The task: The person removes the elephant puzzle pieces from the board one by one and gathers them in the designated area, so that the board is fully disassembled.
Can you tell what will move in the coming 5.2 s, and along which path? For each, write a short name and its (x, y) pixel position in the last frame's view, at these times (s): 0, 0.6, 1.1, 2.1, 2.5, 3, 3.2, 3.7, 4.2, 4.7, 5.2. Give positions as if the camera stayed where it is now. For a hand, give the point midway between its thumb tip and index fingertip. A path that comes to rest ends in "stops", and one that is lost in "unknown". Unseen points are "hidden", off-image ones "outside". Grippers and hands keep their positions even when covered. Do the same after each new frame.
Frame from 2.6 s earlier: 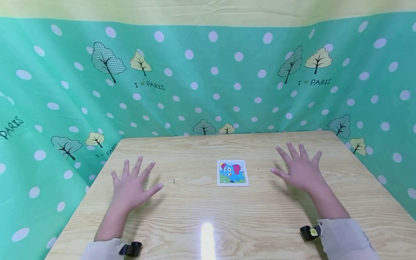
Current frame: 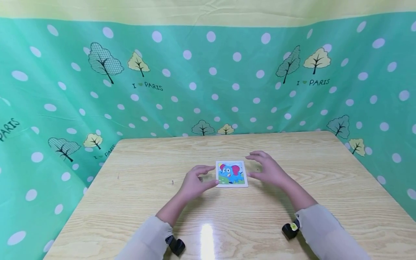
white and pink corner puzzle piece: (239, 166) (239, 166) (239, 166) (239, 166) (239, 166) (239, 166) (239, 165) (239, 165) (242, 163) (247, 158) (252, 156)
left hand: (214, 175) (225, 176) (228, 175) (233, 171) stops
right hand: (245, 166) (241, 168) (239, 169) (239, 170) (239, 170) (239, 169) (239, 168) (238, 166) (242, 164) (247, 158) (252, 157)

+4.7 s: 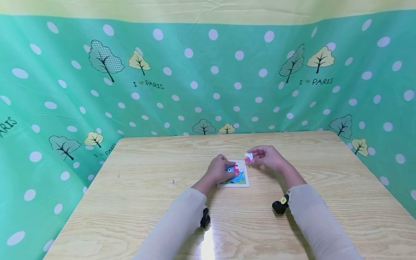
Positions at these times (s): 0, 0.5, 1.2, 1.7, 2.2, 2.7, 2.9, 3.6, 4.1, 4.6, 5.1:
right hand: (249, 158) (253, 156) (255, 154) (254, 153) (253, 153) (249, 157) (249, 158) (245, 168) (240, 175) stops

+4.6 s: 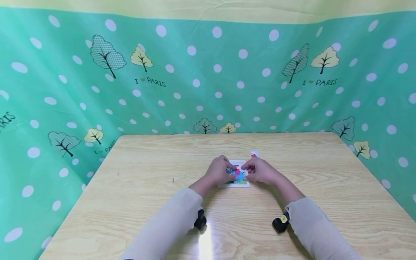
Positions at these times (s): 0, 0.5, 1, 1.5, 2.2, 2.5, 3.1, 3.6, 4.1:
pink, blue and white edge puzzle piece: (240, 173) (241, 173) (241, 172) (241, 171) (244, 166) (247, 166) (256, 161) (264, 156) (269, 151)
right hand: (241, 175) (242, 175) (242, 175) (243, 175) (246, 170) (248, 169) (258, 165) (267, 160) (272, 154)

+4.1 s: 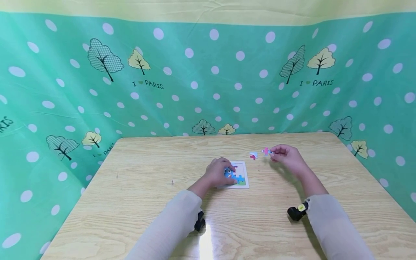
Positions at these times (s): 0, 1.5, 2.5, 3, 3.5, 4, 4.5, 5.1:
right hand: (270, 154) (267, 155) (266, 155) (265, 156) (265, 160) (258, 164) (247, 170) (239, 181)

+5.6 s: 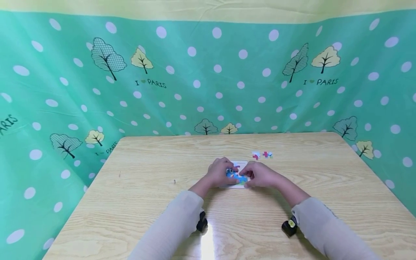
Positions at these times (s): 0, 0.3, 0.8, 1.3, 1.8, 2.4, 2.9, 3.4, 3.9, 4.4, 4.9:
blue and green corner puzzle piece: (243, 181) (243, 181) (242, 181) (242, 180) (245, 179) (252, 175) (260, 169) (269, 164) (277, 159) (280, 156) (282, 154)
right hand: (241, 182) (241, 183) (242, 182) (242, 181) (245, 176) (252, 173) (261, 167) (269, 162) (278, 158) (282, 154) (284, 155)

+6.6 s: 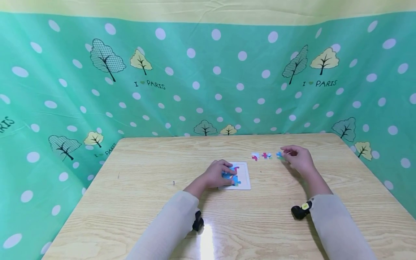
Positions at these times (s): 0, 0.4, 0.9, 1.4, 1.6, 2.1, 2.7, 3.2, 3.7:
left hand: (234, 180) (234, 179) (233, 180) (233, 180) (233, 179) (232, 180) (231, 180) (226, 177) (225, 175)
right hand: (282, 152) (278, 151) (273, 153) (263, 156) (258, 158) (248, 157) (237, 165) (235, 171) (234, 171)

